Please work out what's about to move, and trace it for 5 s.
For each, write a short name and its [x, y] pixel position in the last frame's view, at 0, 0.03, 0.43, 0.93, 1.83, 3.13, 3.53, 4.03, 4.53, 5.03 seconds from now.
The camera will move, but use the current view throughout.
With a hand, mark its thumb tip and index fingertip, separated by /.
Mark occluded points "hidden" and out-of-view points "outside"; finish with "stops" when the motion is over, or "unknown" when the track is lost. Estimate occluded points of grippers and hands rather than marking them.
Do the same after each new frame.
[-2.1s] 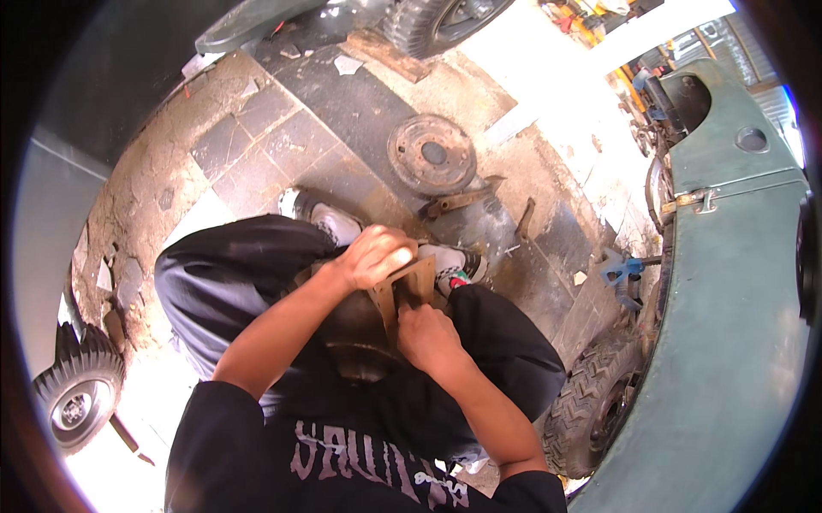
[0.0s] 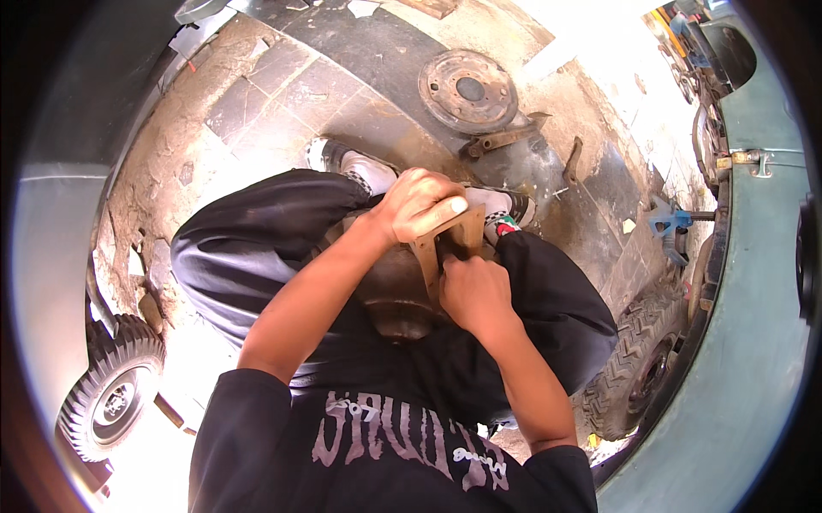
small piece of sandpaper: hidden hidden [447, 273] [447, 273] [441, 269] [443, 277] [455, 259] [480, 257] [466, 247] [468, 232]
left hand: [463, 207]/[451, 207] [463, 207]/[450, 207] [461, 203]/[448, 206] [461, 205]/[449, 208] [458, 190]/[450, 211] [438, 183]/[446, 207] [436, 183]/[447, 205] [470, 205]/[452, 200] [458, 200]/[439, 207] [462, 196]/[443, 206]
right hand: [447, 270]/[451, 267] [448, 273]/[452, 272] [456, 280]/[455, 276] [466, 289]/[456, 273] [455, 285]/[444, 264] [433, 297]/[459, 266] [436, 294]/[464, 260] [475, 277]/[486, 247] [450, 270]/[474, 240] [463, 249]/[472, 233]

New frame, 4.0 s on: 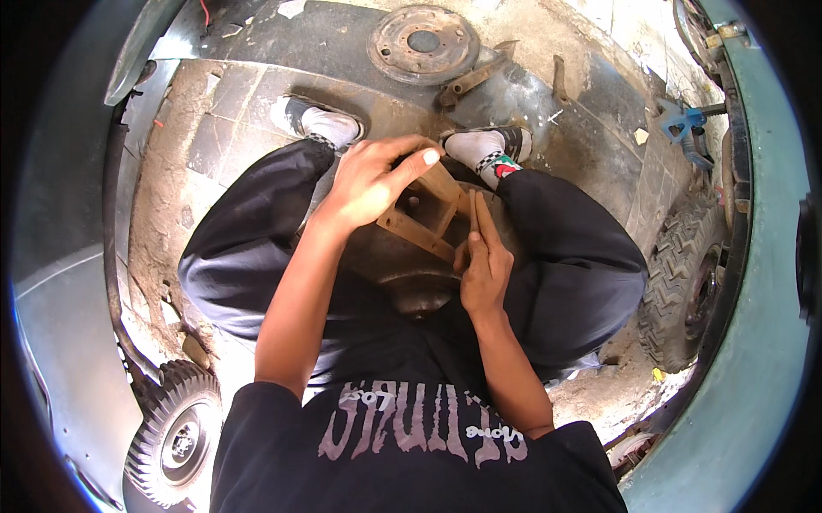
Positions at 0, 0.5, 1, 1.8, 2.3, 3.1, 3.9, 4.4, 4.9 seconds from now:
rusty metal bracket: [426, 203] [420, 204] [423, 203] [409, 194] [418, 196] [417, 232] [425, 230] [426, 226] [428, 215]
small piece of sandpaper: [473, 208] [454, 201] [450, 185] [423, 170] [450, 173] [449, 185] [466, 180] [461, 188] [468, 181]
left hand: [433, 155]/[422, 156] [422, 154]/[411, 168] [423, 148]/[413, 166] [393, 138]/[386, 174] [392, 145]/[381, 172] [390, 222]/[388, 212] [402, 225]/[397, 212] [406, 220]/[401, 210] [408, 208]/[401, 204]
right hand: [472, 230]/[478, 196] [443, 230]/[461, 191] [449, 204]/[455, 184] [421, 185]/[424, 165] [441, 186]/[444, 167] [456, 190]/[457, 174] [467, 188]/[468, 174] [464, 192]/[465, 180] [466, 186]/[469, 173]

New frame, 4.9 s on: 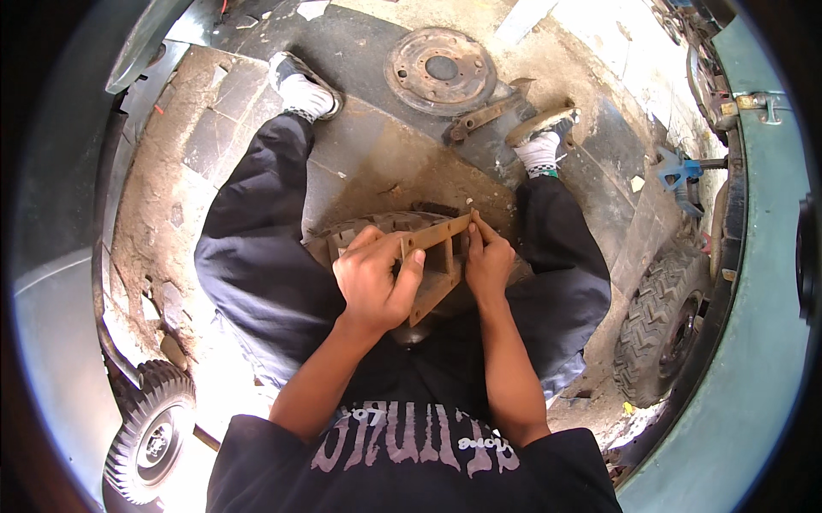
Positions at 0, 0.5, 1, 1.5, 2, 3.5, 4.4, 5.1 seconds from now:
rusty metal bracket: [437, 264] [429, 252] [432, 255] [432, 269] [434, 253] [428, 239] [433, 248] [432, 238]
small piece of sandpaper: [471, 223] [454, 230] [470, 225] [474, 240] [497, 245] [417, 274] [415, 285] [416, 261]
left hand: [418, 255]/[410, 249] [410, 233]/[410, 232] [410, 239]/[401, 246] [403, 258]/[403, 247] [405, 227]/[401, 231] [402, 198]/[400, 208] [403, 204]/[401, 218] [395, 199]/[396, 215]
right hand: [470, 228]/[473, 215] [462, 231]/[463, 218] [467, 227]/[468, 217] [476, 247]/[478, 239] [501, 254]/[495, 237] [417, 288]/[424, 269] [422, 295]/[424, 275] [423, 275]/[425, 258]

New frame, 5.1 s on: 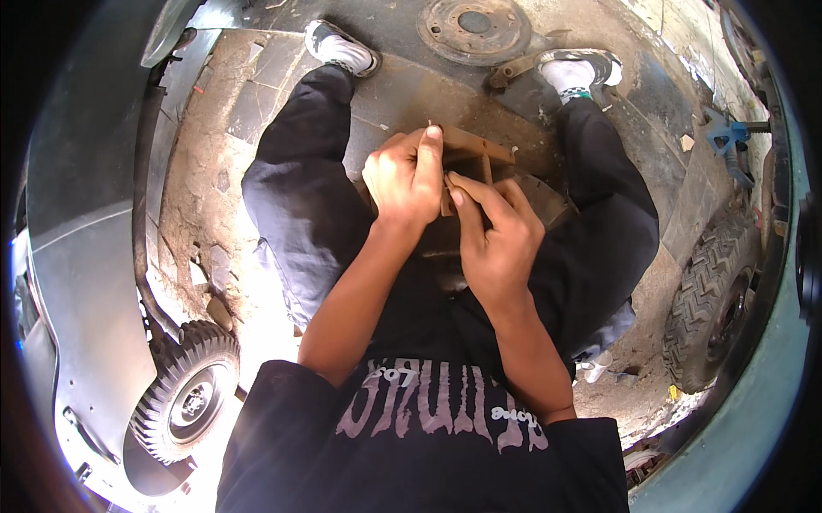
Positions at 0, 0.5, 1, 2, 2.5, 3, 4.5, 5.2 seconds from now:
rusty metal bracket: [470, 167] [471, 171] [469, 171] [443, 152] [460, 156] [458, 160] [443, 170] [444, 167]
small piece of sandpaper: [450, 183] [443, 204] [448, 203] [428, 137] [431, 165] [424, 128] [431, 125] [424, 120]
left hand: [429, 126]/[432, 146] [424, 123]/[426, 151] [423, 123]/[424, 153] [406, 111]/[418, 144] [402, 118]/[417, 146] [400, 116]/[416, 146] [398, 121]/[415, 154] [398, 117]/[415, 154]
right hand: [458, 199]/[459, 179] [448, 215]/[451, 193] [457, 213]/[457, 194] [447, 149]/[445, 134] [440, 163]/[438, 147] [435, 142]/[431, 129] [437, 127]/[437, 110] [429, 120]/[430, 108]

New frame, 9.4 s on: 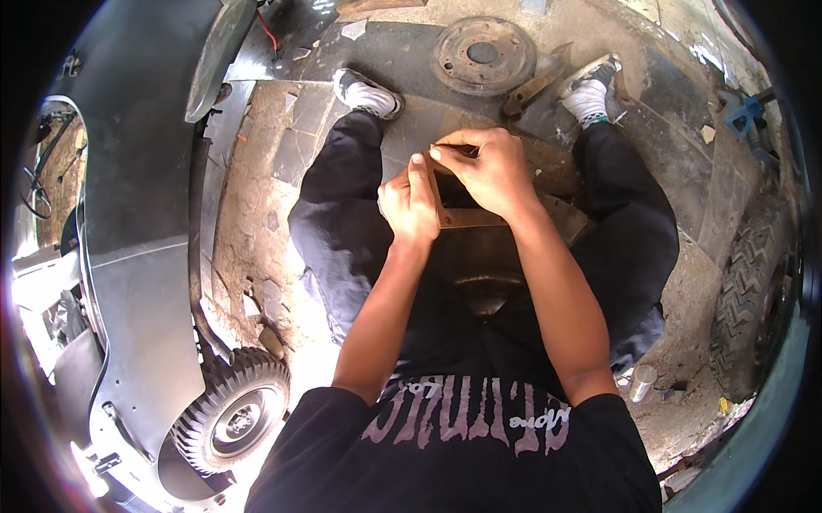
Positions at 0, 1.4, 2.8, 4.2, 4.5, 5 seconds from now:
rusty metal bracket: [460, 194] [457, 196] [473, 188] stops
small piece of sandpaper: [434, 150] [436, 152] [462, 213] stops
left hand: [411, 154]/[431, 187] [413, 156]/[431, 191] [420, 154]/[435, 187] [424, 156]/[435, 188] stops
right hand: [436, 151]/[438, 145] [439, 156]/[441, 148] [458, 218]/[462, 208] [467, 220]/[469, 208] stops

